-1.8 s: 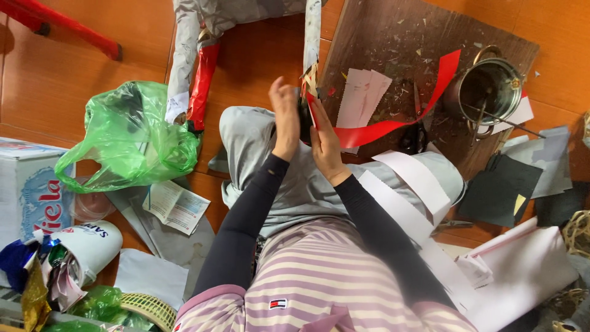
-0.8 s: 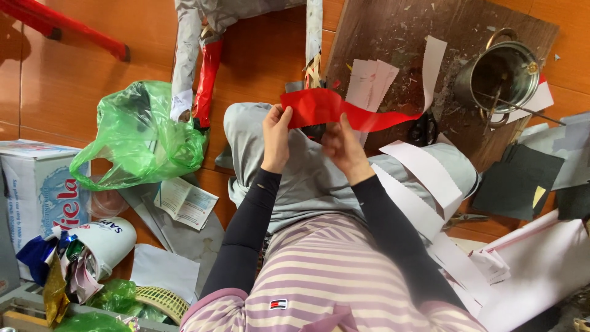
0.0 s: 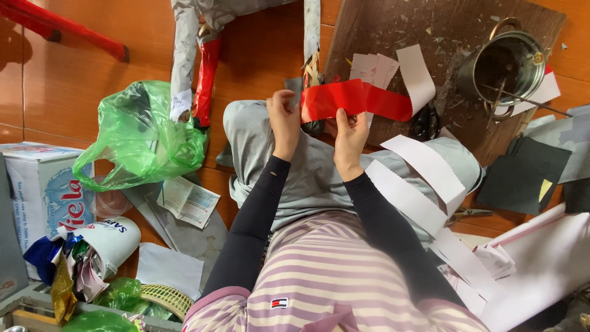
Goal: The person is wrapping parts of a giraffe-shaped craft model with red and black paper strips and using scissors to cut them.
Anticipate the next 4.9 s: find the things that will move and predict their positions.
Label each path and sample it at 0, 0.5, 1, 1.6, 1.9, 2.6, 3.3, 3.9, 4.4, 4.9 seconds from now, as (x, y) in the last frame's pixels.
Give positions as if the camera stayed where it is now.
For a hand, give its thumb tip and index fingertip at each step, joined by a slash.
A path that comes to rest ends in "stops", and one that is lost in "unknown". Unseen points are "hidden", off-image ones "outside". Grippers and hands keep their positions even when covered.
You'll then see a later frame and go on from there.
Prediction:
paper-covered giraffe model: (238, 9) (234, 11) (237, 12) (236, 8) (241, 4) (244, 3) (246, 1) outside outside outside
long red paper strip: (373, 100) (372, 101) (383, 115) (369, 112) (266, 77) (354, 66) (360, 59) (296, 63) outside (335, 79)
left hand: (298, 102)/(296, 96) (324, 112)/(316, 99) (328, 116)/(319, 101) (301, 109)/(280, 86) (244, 51)/(210, 32) (326, 97)/(312, 88) (321, 103)/(308, 96) (296, 87)/(253, 62) (372, 45)/(380, 15) (320, 93)/(309, 75)
right hand: (341, 109)/(342, 105) (341, 110)/(338, 104) (312, 94)/(319, 95) (308, 94)/(304, 95) (308, 92)/(311, 80) (337, 92)/(330, 98) (306, 81)/(304, 88) (312, 81)/(305, 77) (319, 96)/(327, 85) (328, 91)/(323, 99)

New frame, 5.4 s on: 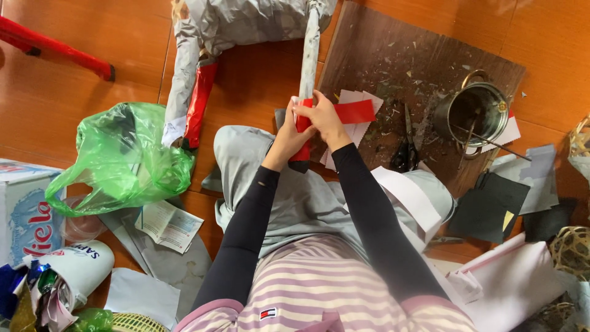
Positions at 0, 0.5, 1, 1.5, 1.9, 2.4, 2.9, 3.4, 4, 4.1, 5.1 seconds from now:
paper-covered giraffe model: (247, 23) (244, 20) (240, 18) (243, 18) (246, 20) (244, 6) (237, 12) (234, 7) (244, 11) (243, 4) (251, 29)
long red paper strip: (341, 113) (284, 99) (334, 79) (313, 99) (293, 111) (282, 71) (291, 121) (302, 78) (298, 105) (298, 106) (301, 110)
thin glue stick: (469, 138) (469, 138) (469, 138) (469, 138) (469, 138) (469, 138) (469, 138) (469, 138) (469, 138) (469, 138) (446, 139)
left hand: (314, 125)/(291, 98) (282, 97)/(243, 75) (316, 82)/(306, 39) (303, 113)/(290, 93) (303, 111)/(293, 90) (270, 49)/(240, 12) (326, 52)/(328, 3) (303, 87)/(292, 70) (294, 69)/(261, 34) (291, 60)/(263, 26) (304, 57)/(307, 47)
right hand: (295, 106)/(306, 90) (294, 106)/(310, 85) (318, 97)/(312, 98) (315, 109)/(309, 116) (296, 85)/(291, 79) (297, 90)/(301, 75) (299, 82)/(302, 79) (312, 86)/(308, 102) (305, 59)/(291, 65) (313, 61)/(299, 69) (415, 147)/(419, 138)

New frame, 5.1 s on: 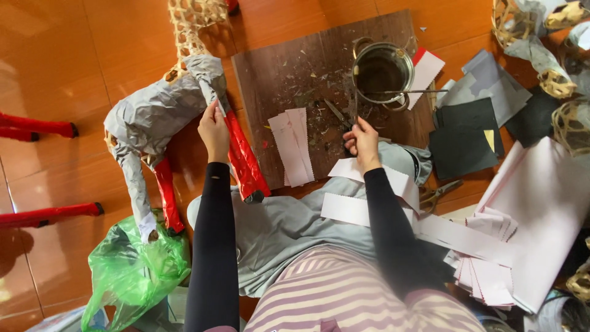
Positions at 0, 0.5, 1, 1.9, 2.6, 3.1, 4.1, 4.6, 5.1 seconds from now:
paper-covered giraffe model: (161, 111) (152, 115) (143, 119) (146, 115) (140, 109) (143, 108) (132, 149) (201, 138) (192, 142)
long red paper strip: (240, 148) (242, 150) (247, 158) (240, 151) (241, 150) (246, 153) (239, 123) (309, 87) (309, 87)
thin glue stick: (355, 106) (300, 127) (346, 119) (417, 107) stops
left hand: (216, 107)/(215, 98) (216, 117)/(210, 102) (224, 133)/(213, 108) (197, 107)/(212, 95) (238, 124)/(228, 123) (239, 149)/(204, 132) (138, 226)/(150, 210) (255, 184)/(254, 172) (265, 186)/(267, 178)
right hand: (356, 124)/(356, 114) (311, 133)/(304, 128) (273, 139)/(264, 131) (246, 137)/(246, 132) (248, 121)/(245, 122) (222, 115)/(222, 112) (276, 149)/(268, 134) (306, 153)/(300, 149) (253, 182)/(250, 177)

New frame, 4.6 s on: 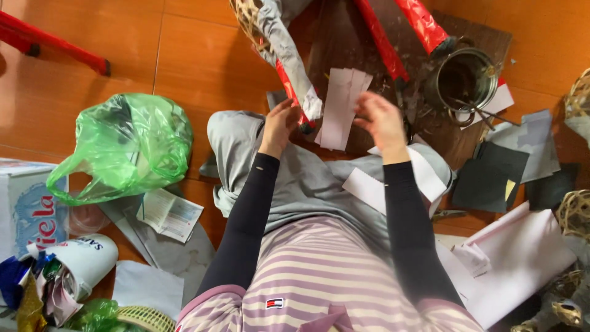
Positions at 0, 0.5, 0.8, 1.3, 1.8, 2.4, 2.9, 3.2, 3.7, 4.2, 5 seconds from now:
paper-covered giraffe model: (286, 23) (282, 21) (284, 33) outside outside outside (283, 49) stops
black paper sheet: (489, 180) (489, 180) (489, 180) (489, 180) (489, 180) (486, 198) (470, 190) (467, 182) (411, 177) (377, 158) (392, 113)
second black paper sheet: hidden hidden hidden hidden hidden hidden hidden hidden (483, 170) (471, 176) (471, 176)
left hand: (294, 110)/(296, 99) (299, 119)/(304, 111) (296, 111)/(298, 103) (283, 121)/(283, 116) (285, 118)/(287, 123) (288, 123)/(289, 125) (335, 154)/(334, 156) (374, 161)/(377, 158) (401, 168)/(404, 168) (356, 155)/(362, 153) (179, 211)/(170, 215)
right hand: (371, 98)/(364, 92) (304, 102)/(299, 98) (320, 105)/(315, 98) (459, 156)/(455, 162) (465, 189)/(475, 187) (470, 184)/(474, 192) (487, 184)/(485, 199) (495, 196)/(499, 203) (464, 190)/(479, 191) (468, 185)/(490, 172) (377, 142)/(371, 133)

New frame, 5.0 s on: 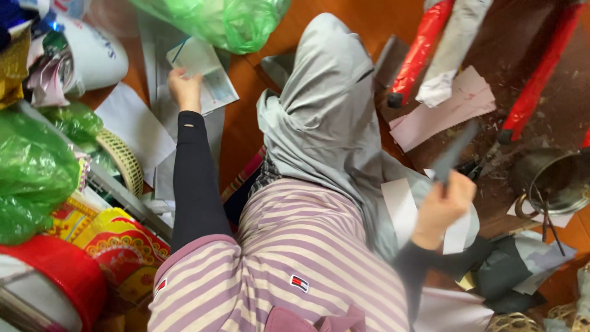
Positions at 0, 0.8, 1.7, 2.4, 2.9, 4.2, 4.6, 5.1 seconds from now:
black paper sheet: (455, 152) (408, 170) (408, 170) (408, 170) (408, 170) (408, 170) (393, 158) (375, 144)
white paper sheet: (134, 124) (145, 128) (138, 135) (335, 130) (333, 140) (370, 127) (403, 158) (414, 161)
torn white paper piece: hidden hidden hidden hidden hidden hidden (330, 99) (261, 91)
folded printed leaflet: (205, 74) (281, 78) stops
stained grey paper sheet: (180, 138) (201, 144) (195, 139) (234, 95) stops
left hand: (201, 73)/(190, 69) (180, 126)/(162, 131) (172, 127)/(172, 128) (313, 180)/(321, 168) (337, 104)/(344, 89) (350, 115)/(360, 87) (353, 120)/(355, 86) (265, 98)/(259, 69)
right hand: (443, 181)/(448, 170) (392, 155)/(400, 141) (381, 156)/(386, 140) (375, 132)/(376, 123) (348, 106)/(351, 104) (398, 120)/(397, 129) (428, 150)/(425, 161) (432, 157)/(436, 164)

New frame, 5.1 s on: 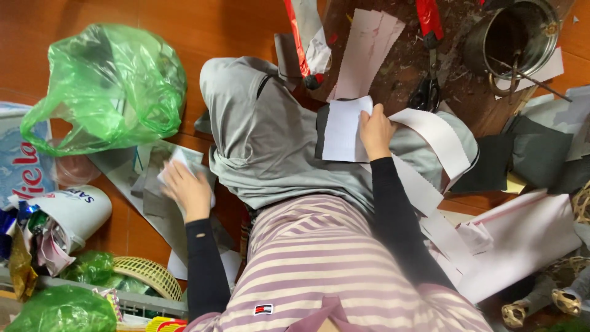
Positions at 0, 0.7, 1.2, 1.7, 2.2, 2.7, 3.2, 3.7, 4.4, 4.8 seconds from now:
paper-covered giraffe model: (309, 23) (309, 23) (309, 23) (309, 23) (309, 23) (309, 23) outside outside outside outside
black paper sheet: (323, 132) (348, 143) (326, 119) (329, 89) (340, 72) (317, 70) (310, 69) (319, 75) (323, 76) (334, 74)
white paper sheet: (347, 129) (385, 118) (360, 129) (316, 93) (330, 82) (309, 56) (297, 57) (330, 42) stops
torn white paper piece: (180, 171) (177, 206) stops
left hand: (193, 170)/(170, 154) (317, 107)/(340, 105) (341, 124)/(345, 122) (289, 89)/(296, 80) (297, 82)/(304, 76) (286, 74)/(318, 70) (308, 73)/(318, 67) (313, 53)/(303, 34) (323, 50)/(312, 28) (325, 50)/(315, 32)
right hand: (363, 113)/(372, 116) (382, 119)/(401, 90) (375, 115)/(411, 80) (342, 93)/(343, 76) (364, 81)/(368, 57) (331, 82)/(334, 70) (321, 62)/(330, 60) (323, 62)/(325, 57) (321, 44)/(331, 52) (356, 86)/(360, 78)

